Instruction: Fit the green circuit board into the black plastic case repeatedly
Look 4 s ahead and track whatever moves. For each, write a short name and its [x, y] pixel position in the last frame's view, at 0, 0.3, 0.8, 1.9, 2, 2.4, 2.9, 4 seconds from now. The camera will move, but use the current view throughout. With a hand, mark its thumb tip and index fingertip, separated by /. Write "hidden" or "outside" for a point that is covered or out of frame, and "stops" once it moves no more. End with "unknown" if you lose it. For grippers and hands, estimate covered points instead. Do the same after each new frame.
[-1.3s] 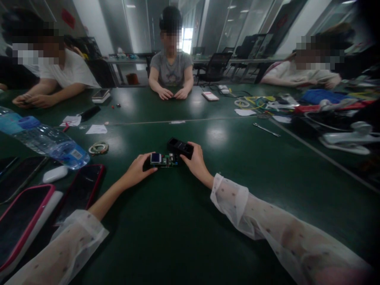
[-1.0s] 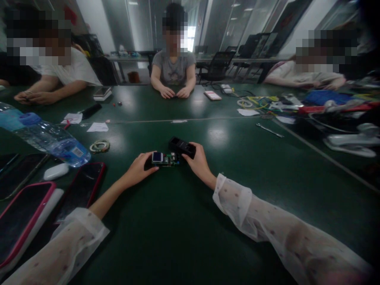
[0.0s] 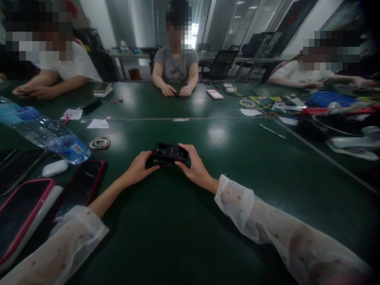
black plastic case cover: [170, 153] [169, 154] [166, 159] [167, 158] [167, 158] [169, 156] [180, 143] [182, 147]
right hand: [178, 162]/[178, 144] [177, 163]/[177, 145] [174, 167]/[172, 151] [175, 167]/[173, 150] [175, 167]/[174, 150] [176, 165]/[175, 148] [185, 153]/[191, 138] [186, 155]/[191, 139]

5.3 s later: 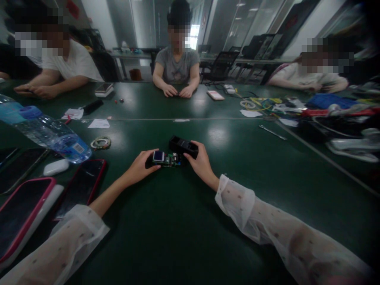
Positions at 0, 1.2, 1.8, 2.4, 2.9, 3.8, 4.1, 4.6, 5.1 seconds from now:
black plastic case cover: [183, 147] [165, 157] [167, 158] [168, 158] stops
right hand: [187, 153]/[192, 141] [176, 164]/[178, 145] [175, 166]/[174, 149] stops

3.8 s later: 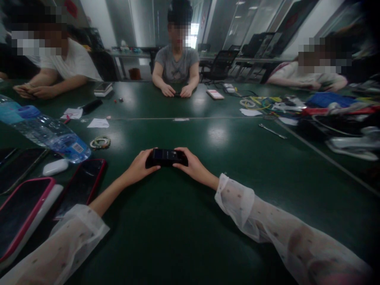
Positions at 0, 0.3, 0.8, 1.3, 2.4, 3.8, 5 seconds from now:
black plastic case cover: [167, 157] [167, 157] [167, 157] [170, 156] [184, 144] [186, 145] [181, 142]
right hand: [175, 166]/[175, 150] [175, 166]/[175, 150] [175, 165]/[175, 151] [176, 165]/[176, 150] [187, 151]/[194, 140] stops

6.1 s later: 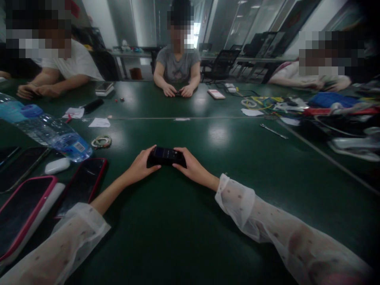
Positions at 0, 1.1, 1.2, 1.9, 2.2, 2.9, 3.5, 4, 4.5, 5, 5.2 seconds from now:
black plastic case cover: [166, 156] [168, 157] [168, 157] [171, 154] [173, 153] [185, 142] [187, 145] [187, 145] [186, 145] [187, 143] [184, 142]
right hand: [175, 166]/[174, 150] [176, 166]/[175, 150] [176, 166]/[175, 150] [176, 163]/[176, 148] [177, 162]/[178, 147] [187, 151]/[194, 138] [190, 152]/[196, 140] [190, 152]/[195, 140] [189, 153]/[195, 140] [189, 152]/[194, 140] [189, 151]/[194, 137]

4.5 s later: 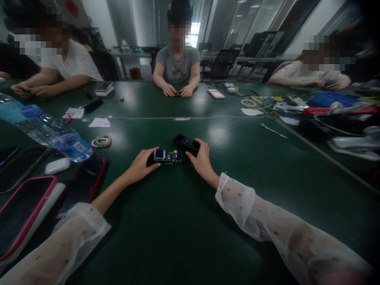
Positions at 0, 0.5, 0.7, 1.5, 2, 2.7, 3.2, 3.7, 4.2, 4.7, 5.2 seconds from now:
black plastic case cover: [186, 145] [187, 143] [184, 141] [172, 151] [167, 157] [168, 157] [168, 157] [168, 157] [171, 155] [173, 148] [186, 143]
right hand: [189, 152]/[195, 140] [189, 151]/[194, 140] [189, 150]/[194, 137] [179, 161]/[178, 143] [175, 166]/[173, 150] unknown

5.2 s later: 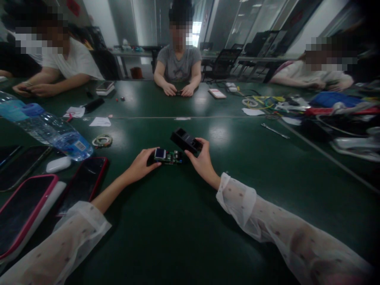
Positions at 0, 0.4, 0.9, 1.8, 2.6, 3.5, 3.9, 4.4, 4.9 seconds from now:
black plastic case cover: [186, 142] [185, 146] [184, 146] [184, 146] [179, 144] [169, 156] stops
right hand: [188, 151]/[196, 139] [187, 154]/[193, 141] [187, 154]/[192, 141] [187, 154]/[192, 141] [183, 155]/[188, 139] [176, 165]/[175, 149] stops

